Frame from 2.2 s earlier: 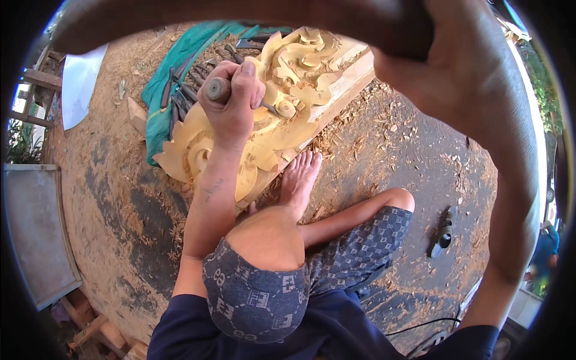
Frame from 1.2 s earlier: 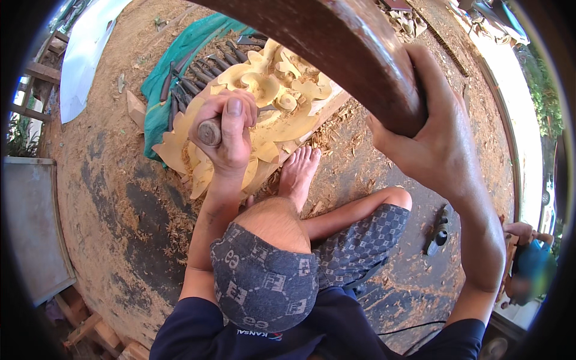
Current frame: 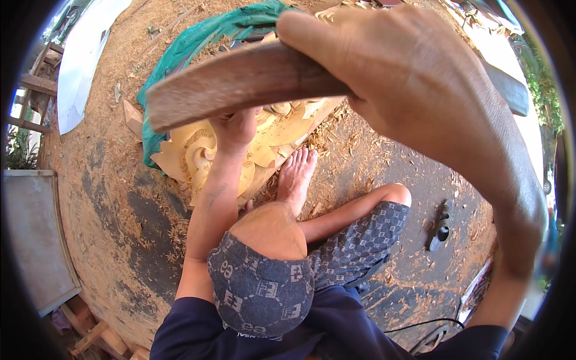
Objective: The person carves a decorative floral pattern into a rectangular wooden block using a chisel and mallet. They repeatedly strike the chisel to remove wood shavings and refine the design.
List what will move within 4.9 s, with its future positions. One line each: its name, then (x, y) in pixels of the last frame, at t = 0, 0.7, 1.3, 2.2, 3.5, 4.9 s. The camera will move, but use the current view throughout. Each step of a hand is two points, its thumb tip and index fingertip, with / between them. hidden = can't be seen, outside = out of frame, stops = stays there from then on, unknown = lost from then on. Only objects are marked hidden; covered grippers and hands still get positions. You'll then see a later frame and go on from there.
long wooden mallet: (292, 72) (278, 95) (338, 69) (383, 73) (338, 100) (331, 107)
wooden-handled carving chisel: (229, 116) (227, 113) (225, 110) (229, 107) (222, 143) hidden
left hand: (253, 92)/(250, 84) (250, 102)/(239, 84) (233, 86)/(237, 103) (238, 81)/(243, 91) (241, 115)/(240, 120) (249, 89)/(243, 86)
right hand: (343, 72)/(301, 31) (338, 102)/(308, 69) (394, 117)/(375, 39) (392, 106)/(374, 35) (403, 150)/(375, 74) (373, 105)/(362, 78)

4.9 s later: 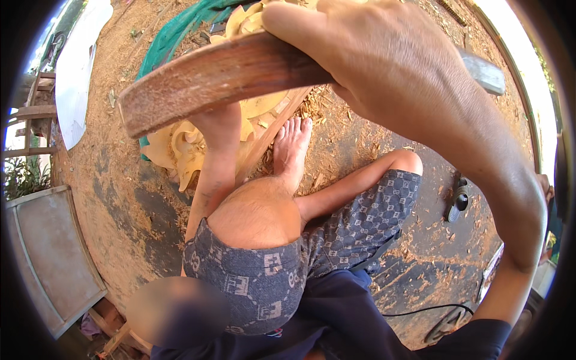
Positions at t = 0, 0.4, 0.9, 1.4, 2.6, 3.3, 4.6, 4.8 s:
long wooden mallet: (279, 61) (258, 55) (286, 86) (321, 106) (499, 91) (523, 99) (495, 127) (504, 112)
wooden-handled carving chisel: hidden hidden hidden hidden (286, 90) (290, 88) (283, 102) (291, 92)
left hand: (216, 66)/(207, 64) (234, 71)/(207, 60) (246, 69)/(239, 68) (259, 76)/(252, 84) (331, 74)/(306, 97) (327, 84)/(312, 82) (324, 97)/(298, 114) (330, 89)/(313, 97)
right hand: (336, 48)/(309, 18) (318, 61)/(284, 22) (342, 82)/(333, 62) (367, 107)/(350, 73) (439, 120)/(442, 101) (461, 109)/(458, 88) (453, 117)/(457, 100) (472, 126)/(473, 86)

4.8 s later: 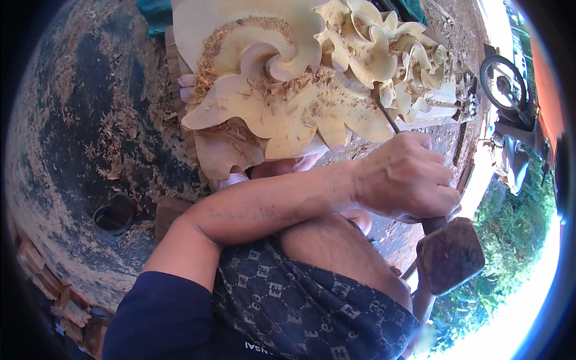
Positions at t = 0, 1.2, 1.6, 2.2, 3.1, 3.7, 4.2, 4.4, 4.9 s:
long wooden mallet: (447, 256) (467, 266) (454, 215) (373, 227) (349, 224) (348, 224) (355, 218) stops
wooden-handled carving chisel: (409, 160) (416, 168) (422, 152) (364, 118) (281, 101) outside outside hidden hidden
left hand: (439, 208)/(431, 201) (443, 215)/(436, 205) (449, 179)/(446, 164) (395, 135)/(385, 108) (318, 150)/(328, 108) outside outside outside outside
right hand: (425, 245)/(445, 229) (423, 249)/(451, 239) (423, 238)/(449, 230) (353, 242)/(366, 234) (335, 240)/(348, 228) (333, 240)/(346, 228) (338, 240)/(352, 223) (338, 239)/(351, 222) (338, 239)/(359, 220)

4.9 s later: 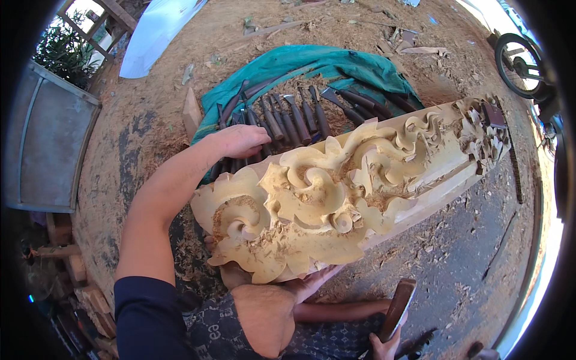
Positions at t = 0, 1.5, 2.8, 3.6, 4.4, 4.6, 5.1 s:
long wooden mallet: (394, 317) (391, 321) (386, 324) (472, 251) (406, 243) (420, 284) (397, 316)
wooden-handled carving chisel with pitted end: hidden hidden (395, 196) (377, 189) (356, 243) (372, 218) (292, 268)
left hand: (255, 150)/(266, 143) (273, 150)/(281, 144) (416, 201)/(411, 192) (400, 199)/(390, 194) (385, 227)/(381, 234) (391, 182)/(394, 197) (320, 295)/(334, 257)
right hand: (371, 338)/(401, 318) (370, 335)/(392, 323) (368, 336)/(385, 327) (454, 275)/(483, 241) (419, 294)/(438, 251) (394, 309)/(412, 284) (375, 333)/(388, 320)

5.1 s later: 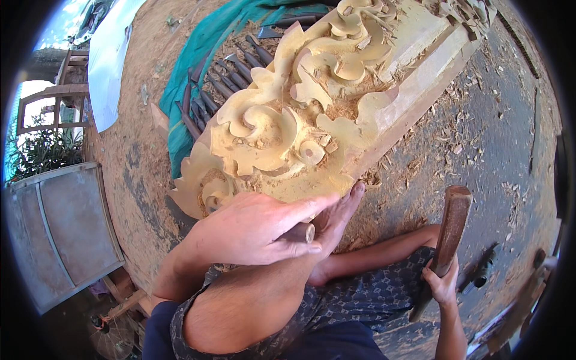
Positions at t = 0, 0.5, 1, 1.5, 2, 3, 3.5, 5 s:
long wooden mallet: (446, 243) (448, 241) (448, 238) (506, 148) (429, 102) (504, 133) (522, 126) (432, 116)
wooden-handled carving chisel with pitted end: (270, 229) (319, 68) (321, 80) (313, 83) (297, 111) (310, 88) (300, 97) (307, 112)
left hand: (314, 250)/(322, 198) (361, 60)/(351, 77) (359, 76)/(348, 84) (355, 78)/(348, 83) (346, 106)/(343, 101) (343, 71)/(329, 100) (340, 90)/(324, 109) (361, 99)/(334, 117)
right hand: (425, 270)/(437, 250) (429, 266)/(439, 247) (430, 265)/(440, 248) (473, 198)/(496, 156) (489, 162)/(491, 78) (469, 162)/(478, 137) (497, 153)/(497, 74) (465, 161)/(469, 108)

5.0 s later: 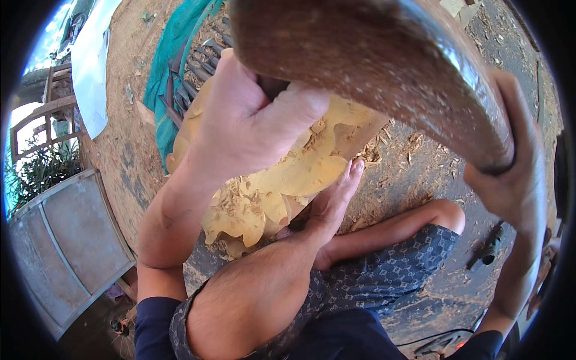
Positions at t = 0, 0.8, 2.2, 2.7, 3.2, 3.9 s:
long wooden mallet: (432, 81) (454, 160) (408, 131) (372, 122) (510, 207) (364, 160)
wooden-handled carving chisel with pitted end: (273, 86) (142, 102) (187, 148) (208, 120) (187, 153) hidden
left hand: (337, 62)/(308, 88) (120, 62)/(180, 64) (234, 119)/(237, 130) (272, 116)/(273, 115) (202, 106)/(210, 140) (268, 108)/(278, 105)
right hand: (473, 134)/(476, 71) (433, 202)/(448, 158) (474, 181)/(506, 121) (442, 185)/(434, 70) (458, 218)/(516, 158) (426, 223)/(428, 132)

